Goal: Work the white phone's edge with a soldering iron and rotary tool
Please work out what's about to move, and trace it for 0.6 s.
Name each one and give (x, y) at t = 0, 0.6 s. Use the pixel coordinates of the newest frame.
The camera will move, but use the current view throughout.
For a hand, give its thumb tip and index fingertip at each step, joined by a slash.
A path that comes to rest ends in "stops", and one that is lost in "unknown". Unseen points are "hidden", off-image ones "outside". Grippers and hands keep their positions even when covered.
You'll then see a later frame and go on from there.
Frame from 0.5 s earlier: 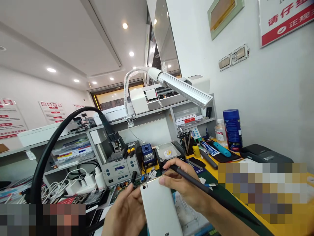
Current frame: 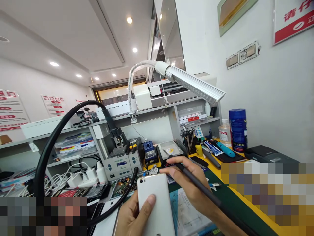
white smartphone: (150, 200) (136, 192)
right hand: (168, 165)/(168, 162) (162, 172)/(162, 167)

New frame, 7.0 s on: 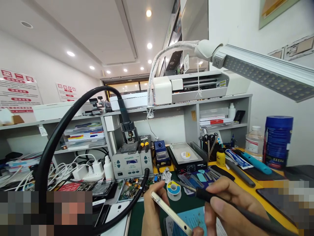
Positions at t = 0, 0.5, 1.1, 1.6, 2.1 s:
white smartphone: hidden (173, 220) (173, 223) (182, 235) (185, 235)
black soldering iron: hidden (219, 190) (226, 191) stops

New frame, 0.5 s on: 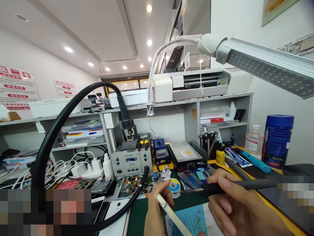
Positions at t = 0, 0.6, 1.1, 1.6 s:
white smartphone: (173, 218) (172, 221) (182, 234) (185, 234)
black soldering iron: (221, 188) (228, 189) (227, 188) (227, 187)
left hand: (173, 196)/(169, 183) (164, 199)/(171, 184) outside/(178, 194) outside/(183, 194)
right hand: (216, 175)/(210, 183) (220, 181)/(213, 188) (219, 166)/(214, 188) (212, 166)/(215, 188)

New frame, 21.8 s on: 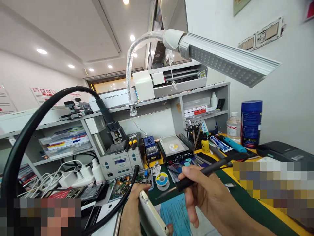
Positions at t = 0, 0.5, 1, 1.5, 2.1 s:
white smartphone: (153, 216) (154, 214) (156, 213) (155, 214) (149, 203)
black soldering iron: (196, 177) (196, 176) (192, 180) (194, 187) (200, 163)
left hand: (159, 217)/(146, 189) (158, 214)/(146, 186) (159, 219)/(148, 187) (158, 217)/(148, 187) (155, 201)/(140, 181)
right hand: (182, 163)/(179, 180) (181, 167)/(180, 180) (182, 174)/(181, 179) (188, 195)/(186, 187) (182, 156)/(182, 161)

